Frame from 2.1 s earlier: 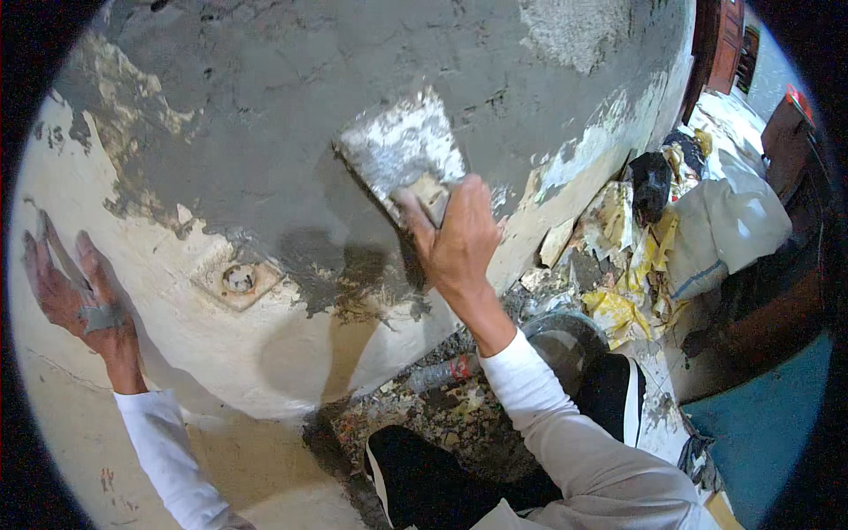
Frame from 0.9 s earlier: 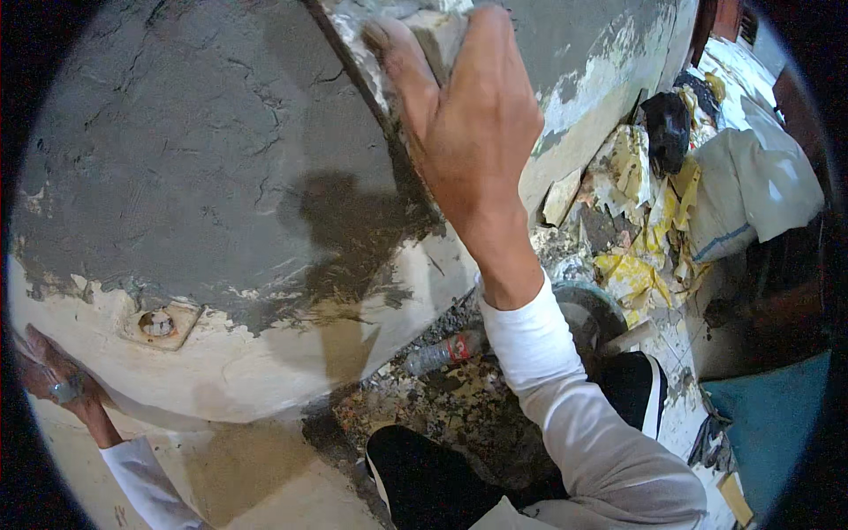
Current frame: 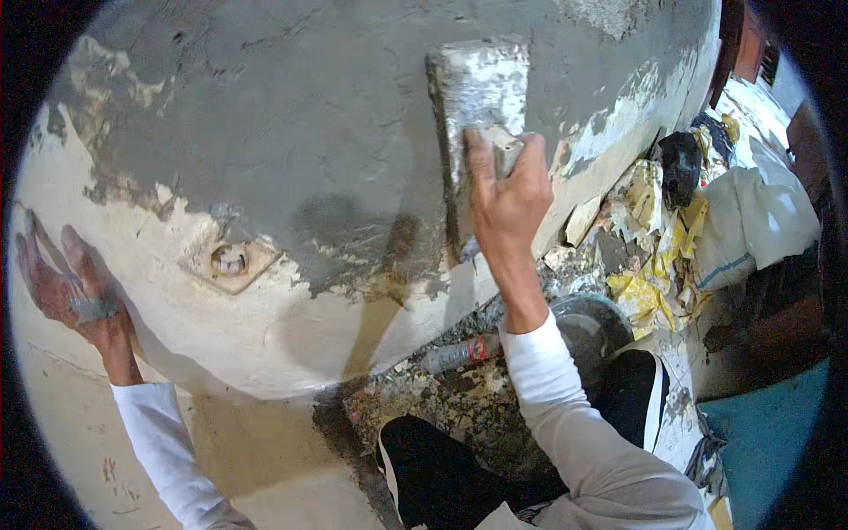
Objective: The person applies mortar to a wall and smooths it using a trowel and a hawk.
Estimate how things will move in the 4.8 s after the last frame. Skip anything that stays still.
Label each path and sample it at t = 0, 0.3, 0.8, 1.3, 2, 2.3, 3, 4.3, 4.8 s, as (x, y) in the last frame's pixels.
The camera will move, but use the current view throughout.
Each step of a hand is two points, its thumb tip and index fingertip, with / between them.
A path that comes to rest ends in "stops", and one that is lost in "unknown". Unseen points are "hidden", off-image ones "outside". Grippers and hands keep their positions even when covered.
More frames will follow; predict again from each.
rectangular plastering float with wooden handle: (482, 139) (399, 190) (571, 153) (396, 170) (516, 66) (347, 85) (445, 112) (619, 96) (563, 124)
right hand: (477, 136)/(511, 153) (400, 213)/(434, 214) (596, 125)/(597, 138) (393, 194)/(428, 196) (512, 29)/(538, 64) (321, 102)/(389, 104) (417, 128)/(473, 136) (635, 72)/(645, 90) (568, 100)/(578, 126)

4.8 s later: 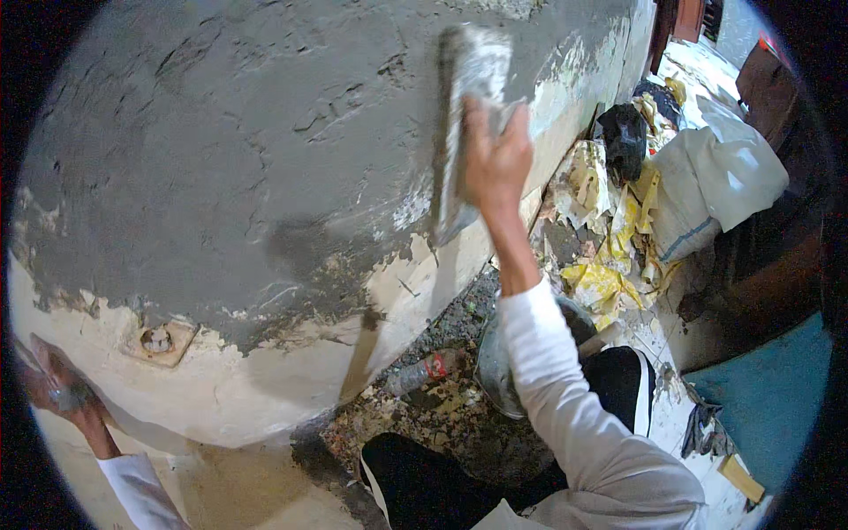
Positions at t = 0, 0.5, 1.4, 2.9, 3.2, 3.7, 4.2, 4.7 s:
rectangular plastering float with wooden handle: (473, 126) (329, 320) (219, 239) hidden hidden (324, 233) (432, 268) (512, 213)
right hand: (472, 99)/(492, 124) (333, 333)/(349, 320) (216, 265)/(259, 248) unknown

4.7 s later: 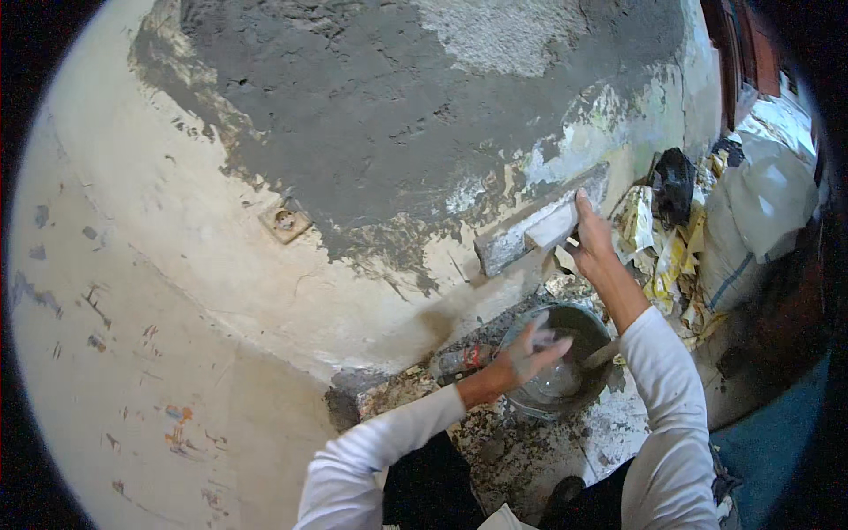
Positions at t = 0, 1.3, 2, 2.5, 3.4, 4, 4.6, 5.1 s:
rectangular plastering float with wooden handle: (541, 223) (449, 358) (463, 376) (485, 375) (541, 371) (519, 340) (479, 209) (472, 194)
pointed mortar trowel: (587, 363) (587, 376) (575, 365) (568, 375) (576, 344) (606, 351) (644, 209) (597, 149)
left hand: (562, 344)/(546, 317) (417, 355)/(433, 342) (438, 374)/(456, 361) (466, 369)/(479, 360) (507, 354)/(525, 351) (490, 330)/(516, 328) (451, 220)/(456, 205) (431, 231)/(439, 208)
right hand: (581, 190)/(569, 201) (602, 383)/(607, 369) (597, 361)/(591, 347) (596, 386)/(600, 354) (615, 382)/(619, 356) (635, 403)/(642, 384) (664, 271)/(674, 241) (607, 181)/(589, 194)

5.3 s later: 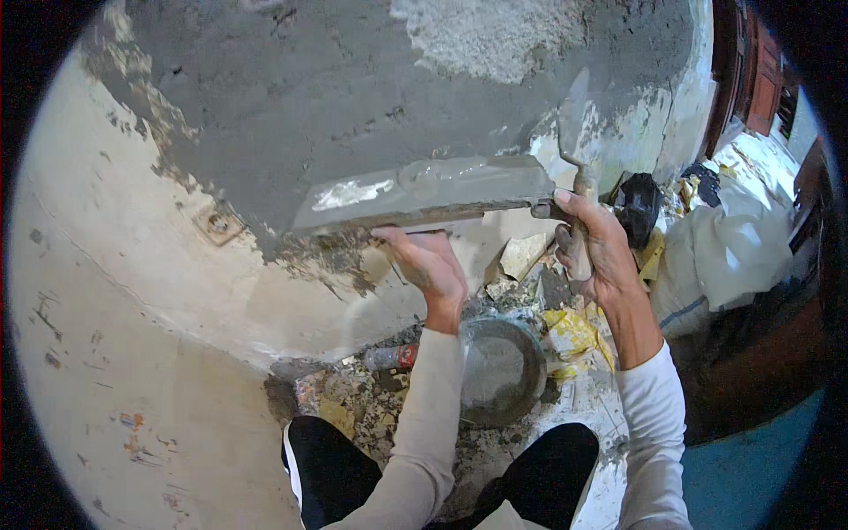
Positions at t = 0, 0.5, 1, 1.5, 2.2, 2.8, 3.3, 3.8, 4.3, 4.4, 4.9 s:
rectangular plastering float with wooden handle: (427, 193) (401, 178) (407, 182) (411, 185) (391, 191) (390, 189) (389, 198) (392, 226) (377, 245) (373, 251) (428, 311)
pointed mortar trowel: (575, 159) (539, 103) (494, 155) (461, 94) (459, 133) (410, 76) (426, 75) (479, 138) (498, 162) (530, 221) (568, 322)
left hand: (375, 237)/(375, 206) (397, 212)/(379, 193) (417, 210)/(396, 184) (420, 213)/(399, 192) (398, 219)/(378, 195) (402, 218)/(381, 192) (395, 227)/(380, 204) (389, 257)/(376, 233) (371, 286)/(349, 257) (358, 294)/(342, 267) (381, 344)/(391, 331)
right hand: (565, 192)/(557, 203) (566, 143)/(553, 158) (552, 188)/(544, 149) (512, 89)/(517, 77) (514, 141)/(505, 114) (470, 75)/(480, 61) (490, 84)/(495, 72) (534, 142)/(549, 140) (530, 194)/(537, 194) (562, 255)/(568, 253) (566, 381)/(579, 367)

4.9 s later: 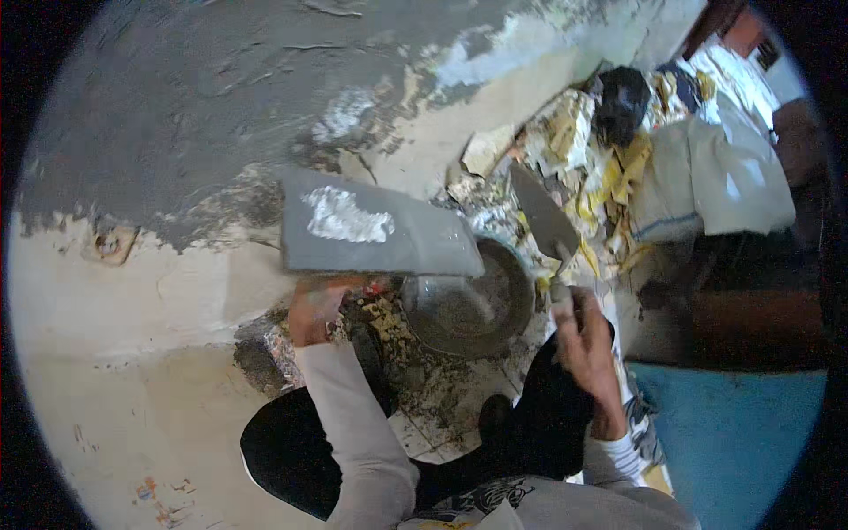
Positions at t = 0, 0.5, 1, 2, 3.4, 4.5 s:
rectangular plastering float with wooden handle: (378, 231) (373, 327) (401, 327) (438, 325) (439, 43) (425, 66)
pointed mortar trowel: (556, 241) (451, 331) (471, 339) (501, 322) hidden (432, 340)
left hand: (332, 284)/(340, 264) (393, 368)/(388, 333) (404, 356)/(392, 324) (440, 364)/(427, 324) unknown
right hand: (563, 315)/(572, 292) (458, 406)/(480, 384) (474, 393)/(487, 380) (513, 350)/(516, 322) outside/(472, 26) (448, 26)/(457, 42)

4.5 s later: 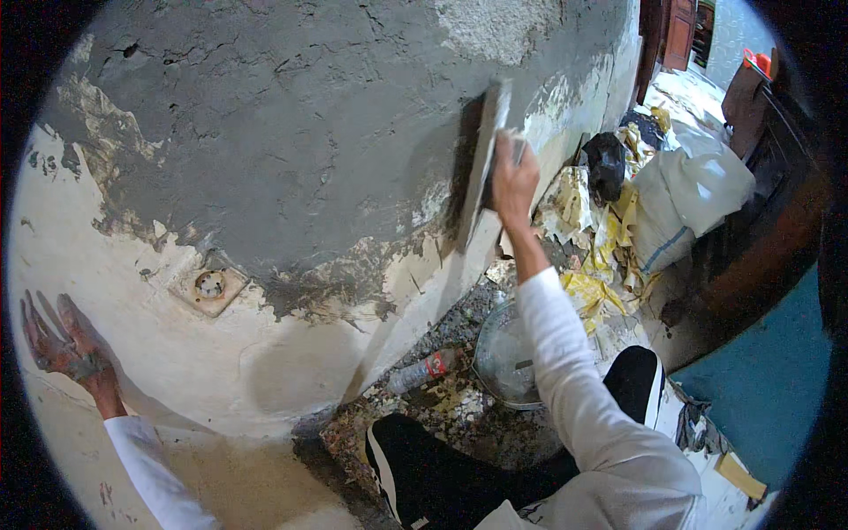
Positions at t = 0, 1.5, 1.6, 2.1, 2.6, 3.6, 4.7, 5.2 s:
rectangular plastering float with wooden handle: (486, 166) (282, 160) (303, 184) (424, 286) (323, 186) (479, 157) (519, 134) (372, 232)
right hand: (502, 134)/(502, 146) (288, 166)/(308, 132) (323, 172)/(329, 160) (423, 288)/(431, 273) (323, 206)/(368, 177) (488, 133)/(492, 144) (540, 102)/(535, 110) (377, 243)/(405, 236)

